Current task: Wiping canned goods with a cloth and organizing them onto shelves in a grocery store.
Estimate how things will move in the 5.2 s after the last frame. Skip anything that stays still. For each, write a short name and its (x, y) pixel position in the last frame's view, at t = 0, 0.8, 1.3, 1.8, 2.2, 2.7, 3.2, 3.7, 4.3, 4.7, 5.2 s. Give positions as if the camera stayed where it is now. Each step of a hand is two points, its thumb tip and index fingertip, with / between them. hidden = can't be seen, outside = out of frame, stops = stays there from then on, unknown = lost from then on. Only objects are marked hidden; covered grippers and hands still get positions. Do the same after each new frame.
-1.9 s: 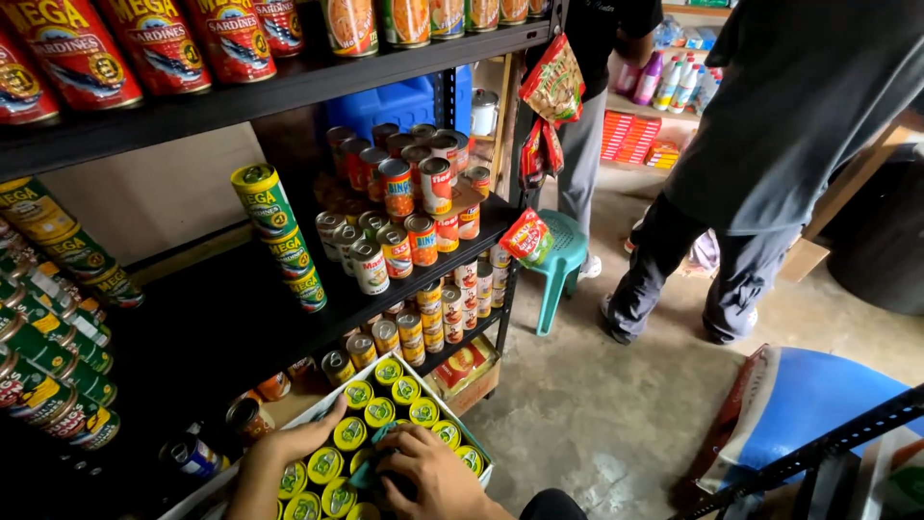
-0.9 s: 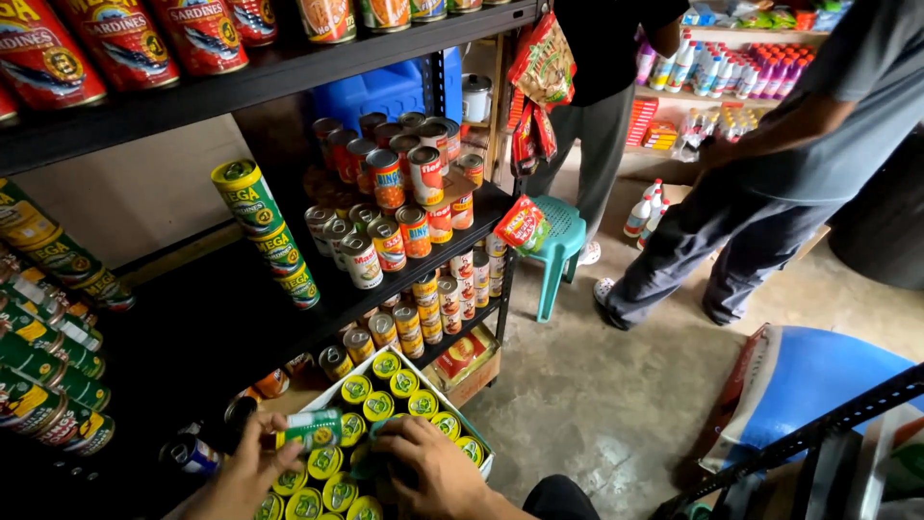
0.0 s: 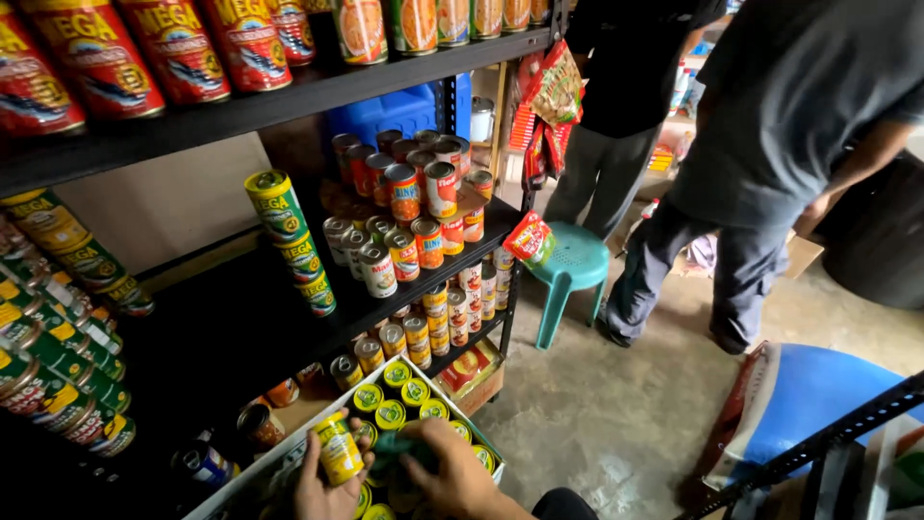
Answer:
teal cloth: (396, 452) (341, 472) (338, 491) (344, 498) (346, 474) (343, 489) (333, 489) (335, 502) (344, 484) (343, 494) (343, 497)
green Mega sardine can with yellow lid: (338, 449) (354, 443) (352, 442) (351, 447) (351, 438) (359, 442) (351, 449) (354, 457) (356, 452) stops
left hand: (309, 434)/(343, 413) (326, 440)/(363, 439) (329, 448)/(364, 441) (325, 443)/(366, 429) (330, 438)/(357, 424) (333, 442)/(316, 452) (333, 449)/(365, 430) (333, 456)/(363, 431) (320, 451)/(350, 448) (332, 451)/(358, 449) (329, 449)/(368, 449)
right hand: (410, 466)/(403, 438) (359, 486)/(354, 468) (355, 501)/(351, 485) outside/(348, 482) (362, 491)/(361, 468) (367, 503)/(354, 491) (360, 507)/(352, 498) outside/(345, 498) (352, 501)/(360, 481) (353, 512)/(356, 491) (354, 515)/(358, 493)

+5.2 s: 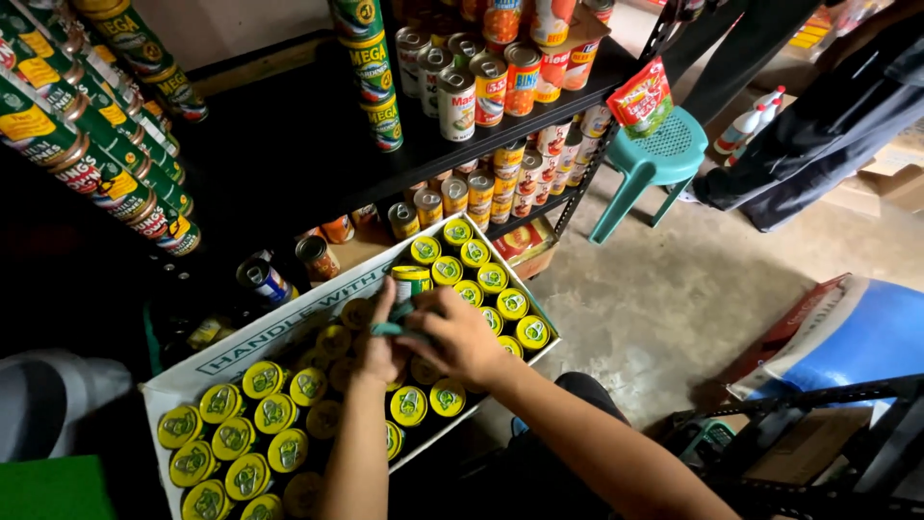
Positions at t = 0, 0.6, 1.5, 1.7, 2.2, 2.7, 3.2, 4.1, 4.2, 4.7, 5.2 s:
teal cloth: (393, 324) (425, 303) (428, 295) (407, 308) (431, 293) (439, 288) (452, 277) (434, 287) (430, 297) stops
green Mega sardine can with yellow lid: (410, 287) (414, 300) (384, 294) (379, 278) (389, 280) (392, 278) (399, 285) stops
left hand: (379, 280)/(415, 288) (403, 281)/(418, 280) (350, 275)/(395, 260) (347, 269)/(391, 264) (398, 284)/(382, 310) (407, 290)/(390, 311) (421, 283)/(394, 262) (406, 290)/(416, 263) (406, 288)/(414, 262) (409, 292)/(413, 265) (402, 297)/(410, 263)
right hand: (402, 341)/(407, 323) (419, 312)/(430, 295) (425, 305)/(429, 282) (409, 330)/(412, 302) (422, 301)/(428, 290) (428, 295)/(436, 284) (444, 282)/(453, 267) (427, 293)/(435, 282) (419, 305)/(425, 290) stops

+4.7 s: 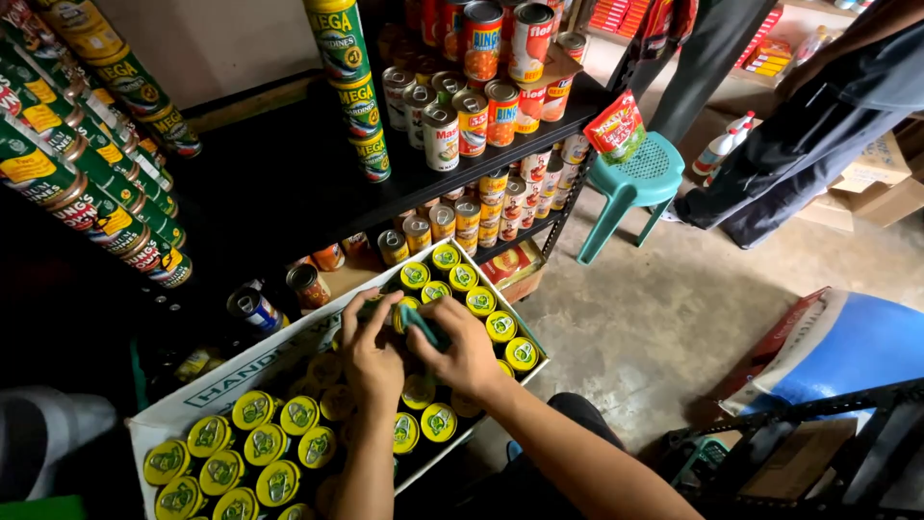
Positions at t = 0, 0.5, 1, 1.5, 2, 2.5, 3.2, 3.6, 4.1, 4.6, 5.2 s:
teal cloth: (420, 324) (419, 326) (426, 316) (429, 311) (425, 314) (432, 313) (400, 359) (408, 355) (421, 370) (421, 370) hidden
green Mega sardine can with yellow lid: (390, 315) (390, 314) (391, 319) (391, 316) (390, 314) (391, 316) (363, 302) (377, 298) (410, 281) (323, 213) (298, 208)
left hand: (400, 321)/(403, 295) (393, 327)/(400, 293) (402, 323)/(409, 299) (394, 330)/(408, 294) (388, 334)/(402, 294) (392, 333)/(406, 296) (386, 306)/(348, 295) (391, 312)/(372, 292) (393, 296)/(394, 275) (343, 231)/(295, 184) (309, 225)/(265, 189)
right hand: (411, 331)/(416, 318) (406, 333)/(416, 323) (416, 321)/(424, 312) (418, 316)/(428, 307) (415, 319)/(425, 309) (420, 317)/(430, 313) (401, 335)/(401, 331) (434, 319)/(425, 302) (416, 313)/(424, 277) (352, 257)/(343, 201) (316, 246)/(316, 180)

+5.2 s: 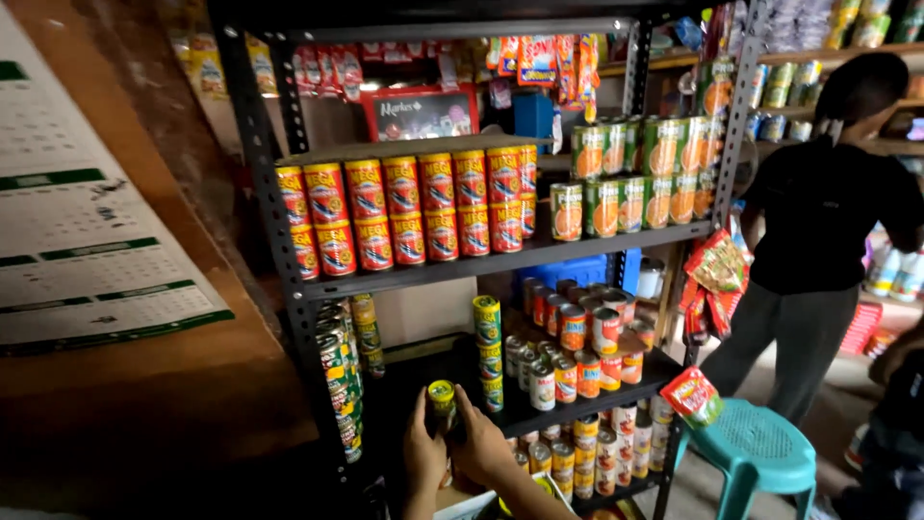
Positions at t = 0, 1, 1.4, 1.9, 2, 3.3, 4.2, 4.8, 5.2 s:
teal cloth: hidden outside (529, 513) (533, 512) (533, 517) (490, 500) (487, 513) (505, 498) (496, 518)
green Mega sardine can with yellow lid: (442, 407) (450, 389) stops
green Mega sardine can with yellow lid: hidden hidden hidden (509, 481) (503, 468) (487, 509) (491, 509) (497, 506) (493, 517)
left hand: (446, 421)/(425, 392) (447, 504)/(466, 491) (517, 472)/(511, 501) (512, 472)/(510, 509) (499, 459)/(500, 481) (465, 493)/(485, 492) (464, 489)/(499, 502) (480, 503)/(496, 511) (470, 499)/(496, 509)
right hand: (450, 434)/(459, 388) outside outside/(528, 515) outside/(533, 515) outside/(532, 517) outside/(493, 512) outside (499, 516)/(513, 508) outside

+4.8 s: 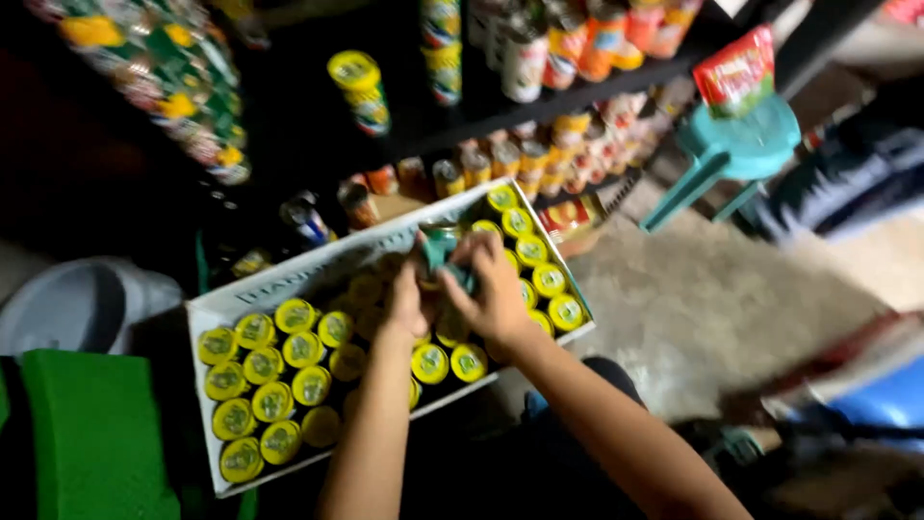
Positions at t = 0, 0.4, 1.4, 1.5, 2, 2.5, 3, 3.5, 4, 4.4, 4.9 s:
teal cloth: (445, 263) (432, 286) (424, 286) (451, 262) (443, 263) (455, 265) (462, 263) (462, 266) (465, 272) (482, 251) (451, 267)
green Mega sardine can with yellow lid: (439, 246) (434, 254) (425, 249) (437, 263) (431, 266) (403, 243) (416, 241) (420, 239) (420, 240) (437, 244) (426, 246)
left hand: (418, 245)/(438, 249) (406, 238)/(439, 244) (396, 230)/(437, 239) (417, 236)/(445, 241) (418, 234)/(447, 240) (369, 237)/(417, 221) (403, 241)/(432, 234) (402, 236)/(422, 233) (417, 234)/(422, 232) (456, 248)/(434, 217) (441, 256)/(434, 217)
right hand: (438, 273)/(457, 263) (426, 303)/(435, 286) (427, 301)/(433, 291) (450, 275)/(463, 275) (444, 282)/(451, 275) (442, 272)/(453, 251) (452, 262)/(454, 249) (448, 266)/(451, 255) (448, 268)/(451, 260) (480, 246)/(477, 236) (448, 269)/(440, 255)

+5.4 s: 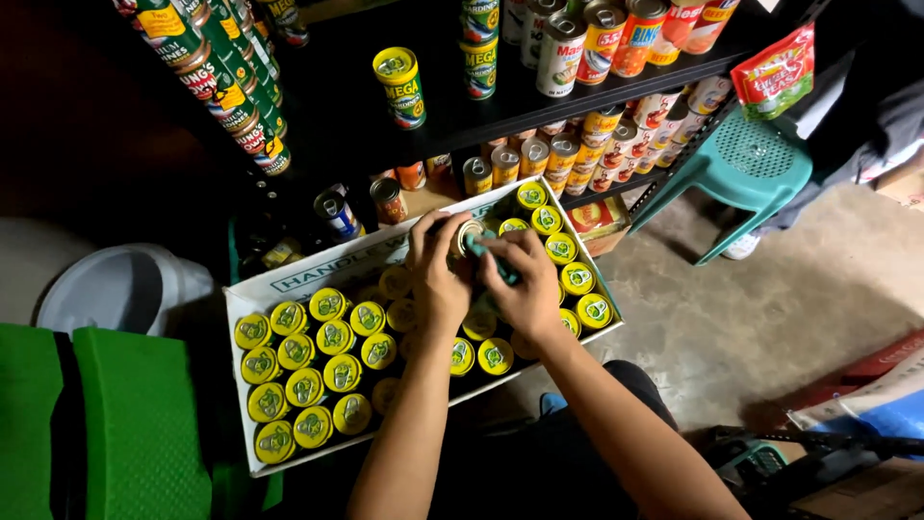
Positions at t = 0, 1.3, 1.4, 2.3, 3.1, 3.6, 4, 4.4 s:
teal cloth: (488, 257) (493, 269) (494, 270) (507, 295) (507, 295) (494, 284) (506, 268) (511, 267)
green Mega sardine can with yellow lid: (463, 240) (447, 231) (449, 241) (401, 17) (387, 35) stops
left hand: (477, 252)/(472, 215) (467, 244)/(404, 206) (470, 244)/(408, 208) (397, 108)/(364, 33) (384, 136)/(352, 81) (438, 239)/(428, 240) (485, 209)/(469, 224) (515, 218)/(478, 227)
right hand: (481, 258)/(477, 243) (481, 266)/(484, 254) (479, 265)/(486, 253) (388, 37)/(405, 10) (403, 133)/(418, 71) (480, 303)/(482, 264) (489, 296)/(490, 268) (495, 293)/(495, 267)

